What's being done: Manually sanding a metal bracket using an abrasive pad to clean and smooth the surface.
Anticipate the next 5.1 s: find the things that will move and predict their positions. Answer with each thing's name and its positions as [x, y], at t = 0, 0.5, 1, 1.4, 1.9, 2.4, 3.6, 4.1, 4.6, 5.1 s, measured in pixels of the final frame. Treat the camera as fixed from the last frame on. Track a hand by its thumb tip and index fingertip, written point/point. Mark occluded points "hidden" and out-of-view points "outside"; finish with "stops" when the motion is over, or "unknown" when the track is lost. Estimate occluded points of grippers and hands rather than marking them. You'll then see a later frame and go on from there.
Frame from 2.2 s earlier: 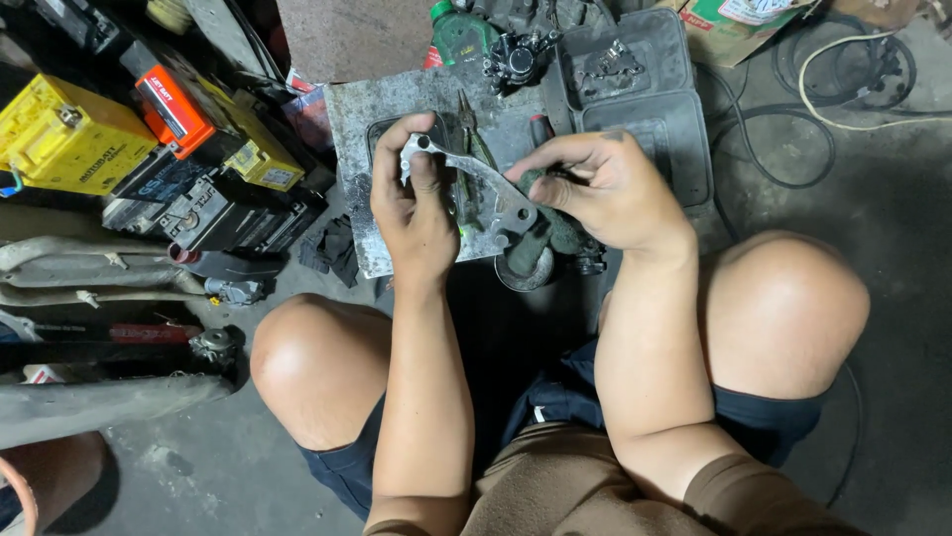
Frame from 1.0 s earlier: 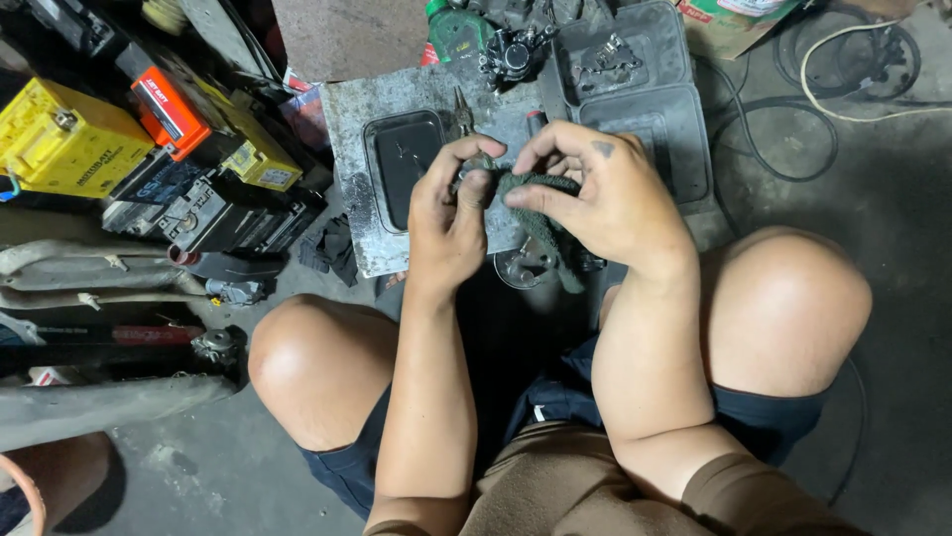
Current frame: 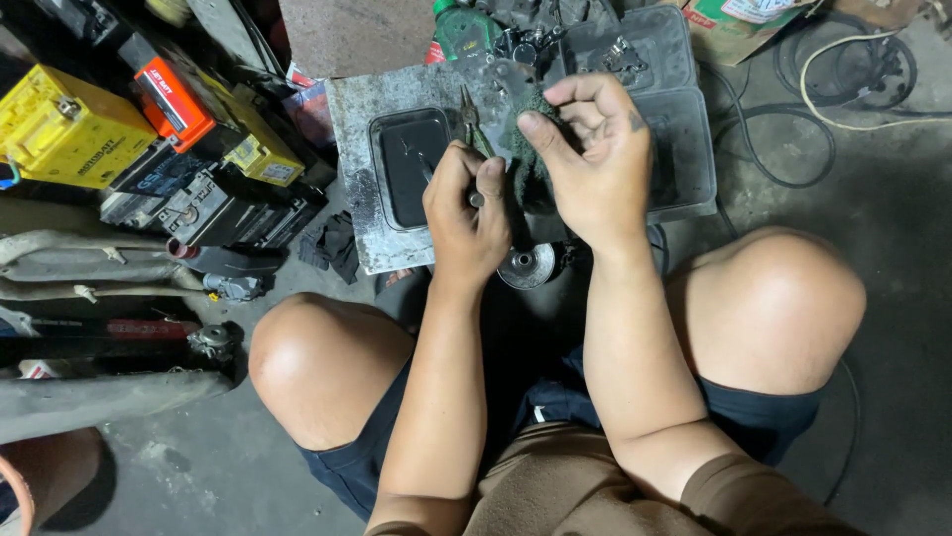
curved metal bracket: [521, 167] [528, 176] [537, 174] [533, 187] [519, 159] [507, 158] [467, 161] [507, 157] [515, 160] [498, 162]
dark green cleaning cloth: [528, 131] [556, 141] [560, 133] [555, 142] [536, 129] [531, 118] [507, 130] [508, 128] [515, 134] [487, 130]
left hand: [497, 159]/[488, 187] [517, 174]/[493, 193] [527, 192]/[505, 203] [511, 187]/[488, 206] [483, 172]/[470, 198] [451, 173]/[465, 195] [400, 170]/[434, 194] [478, 188]/[463, 206] [496, 200]/[467, 214] [450, 178]/[459, 200]
right hand: [526, 126]/[552, 96] [524, 136]/[537, 118] [557, 102]/[564, 87] [562, 102]/[564, 88] [552, 98]/[555, 71] [556, 94]/[562, 56] [523, 101]/[527, 69] [521, 110]/[531, 75] [520, 109]/[534, 94] [526, 117]/[510, 70]

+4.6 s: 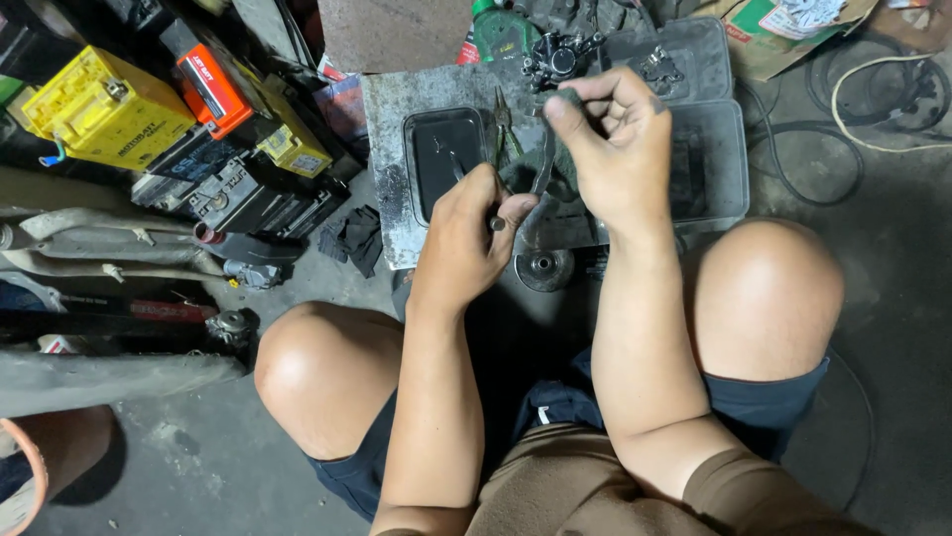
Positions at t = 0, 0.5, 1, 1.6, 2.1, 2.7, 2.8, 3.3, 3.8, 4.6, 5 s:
curved metal bracket: [546, 164] [530, 165] [486, 161] [413, 152] [517, 157] [594, 123] [602, 133] [635, 146] [626, 161] [621, 171] [592, 183]
dark green cleaning cloth: [547, 137] [518, 132] [553, 155] stops
left hand: [523, 202]/[494, 215] [481, 178]/[486, 200] [420, 164]/[460, 186] [382, 166]/[418, 192] [435, 164]/[471, 189] [468, 148]/[484, 137] [495, 149]/[506, 148] [568, 189]/[554, 171] [572, 194]/[550, 163] [566, 204]/[554, 174] [563, 194]/[554, 169]
right hand: [553, 113]/[568, 98] [558, 121]/[546, 72] [565, 108]/[574, 73] [563, 133]/[570, 109] [595, 93]/[551, 128] [610, 104]/[575, 127] [618, 104]/[579, 128] [658, 119]/[620, 134] [646, 132]/[595, 141] [643, 147]/[588, 159] [604, 146]/[580, 171]

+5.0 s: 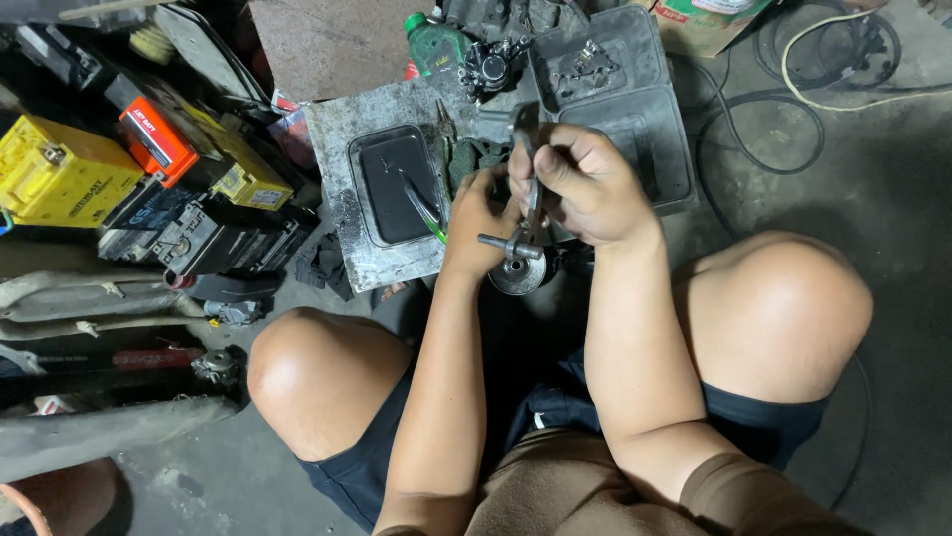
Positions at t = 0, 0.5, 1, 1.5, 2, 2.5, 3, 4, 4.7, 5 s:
curved metal bracket: [533, 182] [473, 156] [446, 156] [478, 196] [531, 166] [576, 124] [616, 135] [607, 140] [624, 160] [624, 160]
dark green cleaning cloth: [473, 158] [473, 158] [473, 158] [473, 158] [473, 158] [473, 158] [473, 158] [473, 158] [463, 173] [465, 178]
green-handled brush: [425, 216] [425, 216] [425, 216] [425, 216] [425, 216] [425, 216] [425, 216] [444, 235] [418, 233] [410, 232]
left hand: [519, 195]/[508, 172] [506, 198]/[487, 178] [503, 200]/[491, 185] [500, 211]/[497, 200] [507, 198]/[503, 171] [510, 185]/[491, 169] [502, 180]/[487, 172] [423, 184]/[418, 185] [429, 205]/[420, 197] [402, 223]/[400, 214]
right hand: [537, 144]/[521, 172] [462, 167]/[477, 170] [451, 182]/[450, 180] [450, 190]/[457, 184] [537, 171]/[514, 167] [585, 102]/[567, 90] [614, 145]/[611, 147] [600, 145]/[617, 134] [473, 209]/[474, 194] [481, 208]/[482, 192]

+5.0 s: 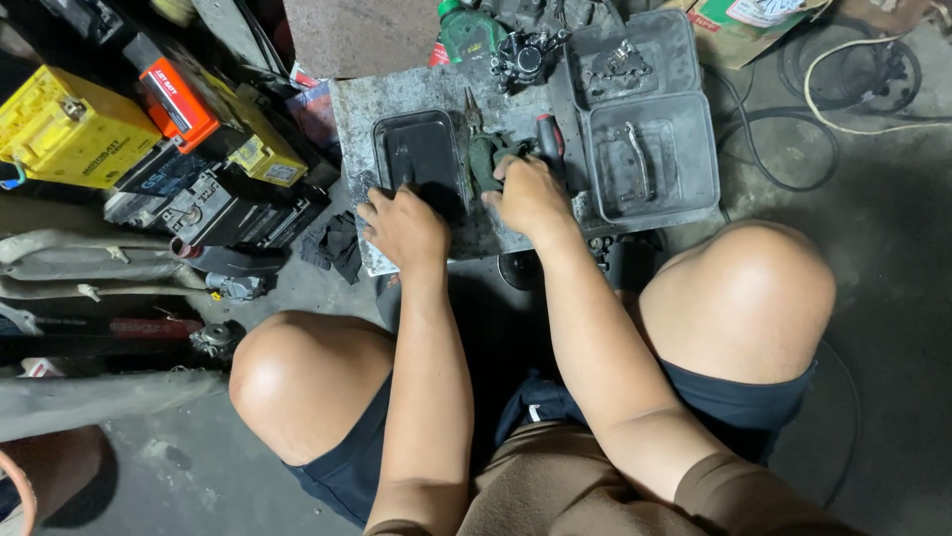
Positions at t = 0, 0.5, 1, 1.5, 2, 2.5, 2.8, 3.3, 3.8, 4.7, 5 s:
dark green cleaning cloth: [497, 161] [491, 161] [488, 162] [490, 162] [483, 155] [490, 175] [480, 179] [491, 178] [501, 144] [498, 161] [484, 162]
left hand: [413, 206]/[411, 196] [439, 206]/[448, 197] [441, 196]/[447, 195] [442, 189]/[449, 189] [431, 191]/[436, 184] [429, 195]/[426, 181] [428, 195]/[426, 182] [434, 200]/[439, 197] [428, 207]/[434, 203] [437, 203]/[442, 201] [435, 197]/[437, 188]
right hand: [495, 197]/[497, 182] [496, 195]/[497, 176] [495, 195]/[498, 177] [495, 199]/[503, 179] [498, 165]/[514, 155] [508, 142]/[523, 133] [497, 139]/[512, 132] [510, 136]/[509, 122] [513, 146]/[545, 77] [523, 150]/[538, 75] [507, 145]/[522, 96]

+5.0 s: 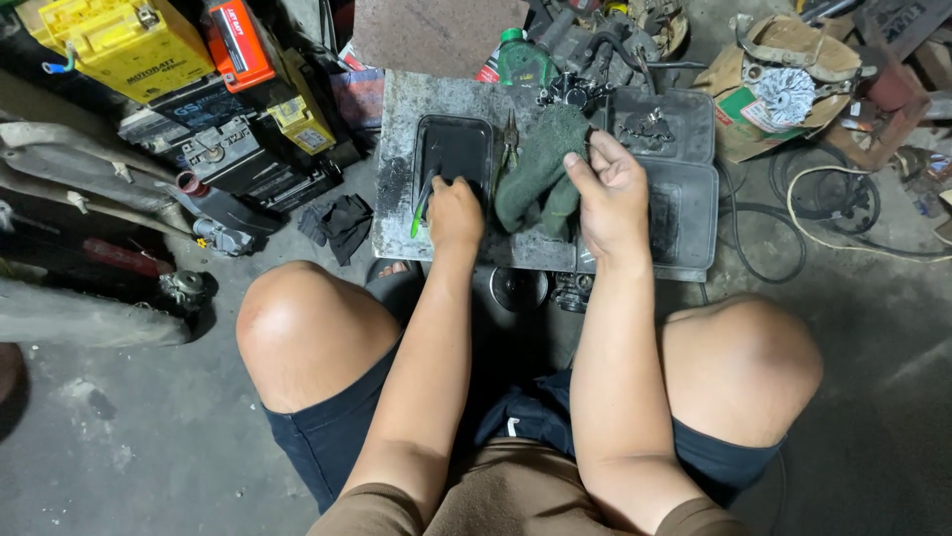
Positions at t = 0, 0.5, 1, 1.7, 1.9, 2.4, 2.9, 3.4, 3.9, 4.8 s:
dark green cleaning cloth: [543, 167] [554, 167] [535, 170] [542, 150] [536, 152] [523, 151] [511, 150] [510, 150] [511, 154] [548, 169]
small metal pin bolt: hidden [508, 143] [529, 150] [533, 150] [534, 150] [538, 149] [536, 146] [533, 148] [531, 140] [574, 148]
left hand: [459, 197]/[460, 191] [502, 151]/[506, 140] [524, 161]/[521, 149] [538, 164]/[533, 133] [547, 172]/[536, 127] [532, 150]/[525, 149] [534, 152]/[529, 140] [525, 141]/[525, 145] [532, 148]/[529, 144] [568, 162]/[567, 156]
right hand: [561, 160]/[584, 123] [557, 153]/[576, 129] [540, 175]/[558, 131] [561, 155]/[562, 132] [551, 169]/[556, 145] [536, 161]/[554, 144] [535, 158]/[532, 155] [531, 167]/[544, 147] [532, 164]/[550, 129] [579, 138]/[570, 144]

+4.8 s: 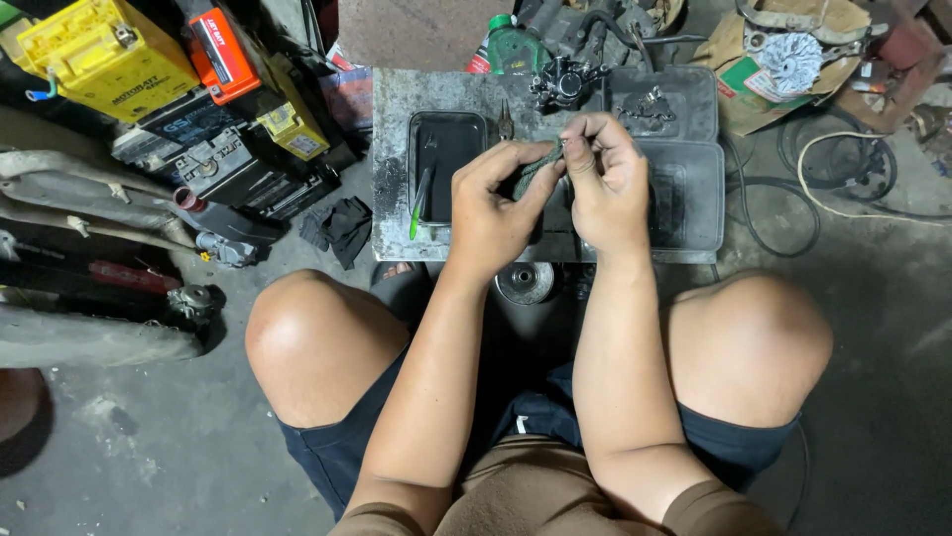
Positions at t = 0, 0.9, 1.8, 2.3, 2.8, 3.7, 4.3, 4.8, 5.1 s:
dark green cleaning cloth: [535, 171] [540, 180] [523, 166] [516, 160] [524, 170] [503, 164] [532, 167] [524, 162] [540, 181]
small metal pin bolt: [562, 144] [587, 145] [546, 151] [538, 157] [543, 150] [517, 172] [574, 141] [551, 151] [553, 151]
left hand: [556, 162]/[554, 156] [563, 181]/[563, 173] [503, 140]/[494, 123] [493, 154]/[494, 115] [500, 145]/[499, 118] [476, 141]/[482, 118] [563, 184]/[530, 127] [526, 143]/[539, 132] [520, 142]/[551, 143]
right hand: [566, 134]/[558, 140] [619, 117]/[600, 124] [553, 159]/[550, 153] [545, 162]/[541, 158] [551, 154]/[549, 150] [523, 176]/[527, 160] [579, 145]/[582, 136] [559, 160]/[561, 153] [560, 157]/[559, 151]

